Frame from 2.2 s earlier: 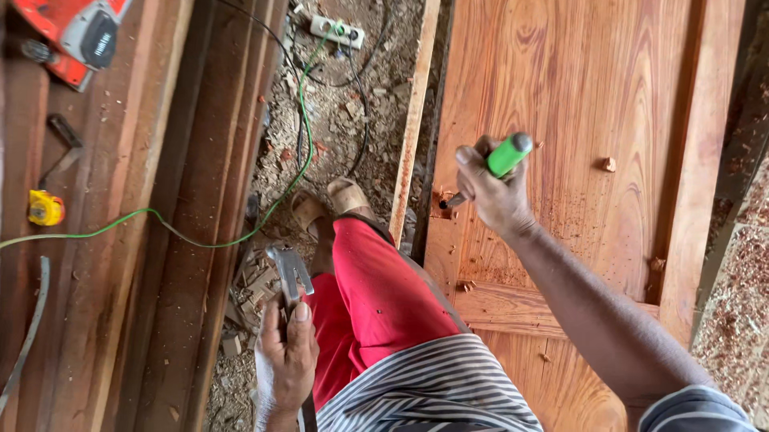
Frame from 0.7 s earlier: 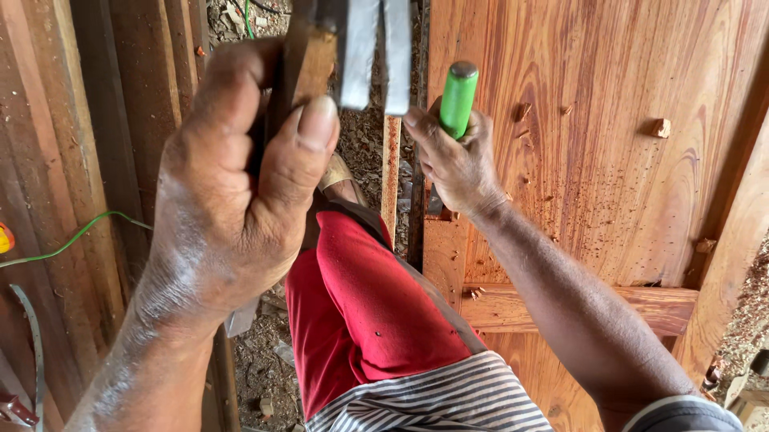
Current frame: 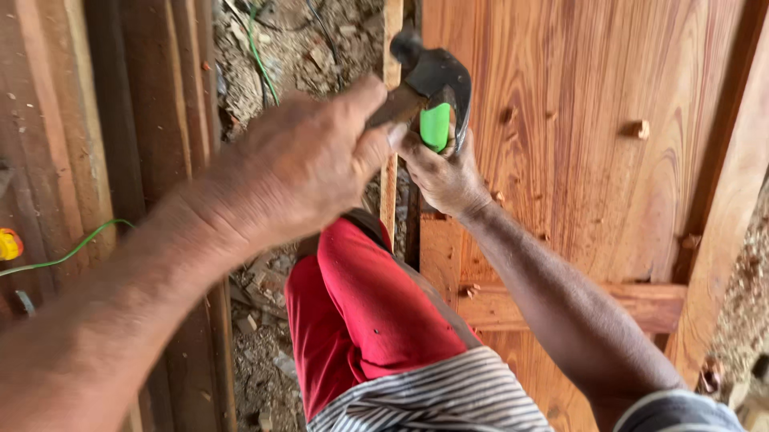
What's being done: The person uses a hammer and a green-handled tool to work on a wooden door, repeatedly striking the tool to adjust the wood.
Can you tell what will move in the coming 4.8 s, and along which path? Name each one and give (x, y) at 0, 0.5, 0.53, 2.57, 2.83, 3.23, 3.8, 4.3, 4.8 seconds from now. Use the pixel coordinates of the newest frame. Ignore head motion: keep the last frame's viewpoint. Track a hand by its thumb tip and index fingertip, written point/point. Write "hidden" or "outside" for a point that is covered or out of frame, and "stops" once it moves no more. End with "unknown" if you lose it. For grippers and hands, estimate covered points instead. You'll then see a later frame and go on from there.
claw hammer with wooden handle: (402, 102) (210, 129) (248, 129) (412, 51) (227, 228) (378, 86) (268, 49) (185, 240) (387, 92)
green-handled chisel: (434, 134) (432, 105) (432, 110) (431, 118) (425, 122) (417, 124) (455, 119) (443, 118) (431, 124)
left hand: (392, 123)/(388, 115) outside outside/(253, 3) (408, 80)/(387, 102) (359, 109)/(366, 132) (376, 88)/(361, 101) (306, 39)/(319, 22) (317, 16)/(326, 32) (382, 105)/(373, 100)
right hand: (415, 148)/(398, 136) (409, 142)/(393, 116) (402, 133)/(398, 124) (422, 143)/(391, 131) (400, 128)/(384, 124) (403, 132)/(381, 122) (410, 121)/(428, 137) (401, 113)/(419, 129) (419, 138)/(398, 131)

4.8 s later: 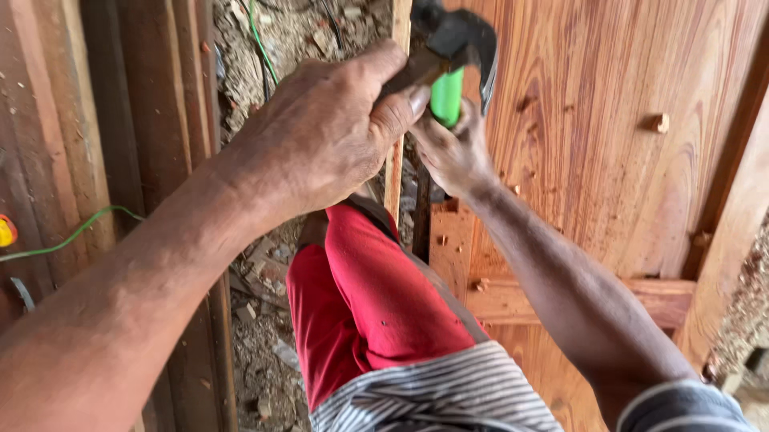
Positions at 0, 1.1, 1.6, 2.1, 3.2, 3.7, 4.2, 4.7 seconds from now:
claw hammer with wooden handle: (418, 70) (356, 50) (261, 242) hidden (239, 264) (262, 143) outside (225, 198)
green-handled chisel: (446, 108) (472, 129) (468, 118) (502, 104) (474, 126) (471, 110) (446, 112) (570, 134)
left hand: (414, 83)/(401, 79) (440, 52)/(439, 28) (355, 108)/(370, 57) unknown
right hand: (432, 123)/(411, 114) (431, 132)/(439, 147) (442, 130)/(423, 124) (460, 115)/(475, 137) (431, 129)/(443, 145) (427, 113)/(443, 122) (410, 119)/(422, 131) (523, 144)/(535, 155)

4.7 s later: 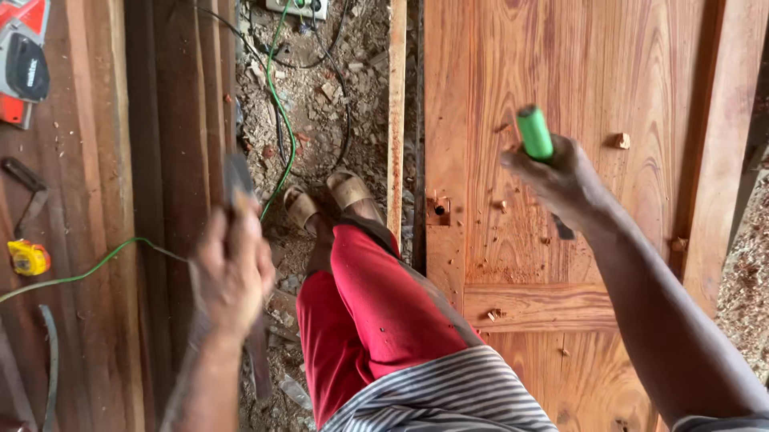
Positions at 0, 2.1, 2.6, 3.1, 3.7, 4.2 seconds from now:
claw hammer with wooden handle: (242, 210) hidden hidden (512, 132) (602, 162) (600, 163)
green-handled chisel: (541, 150) (411, 269) (296, 231) (183, 193) (96, 234) (171, 376)
right hand: (501, 161)/(513, 170) (384, 274)/(395, 265) unknown

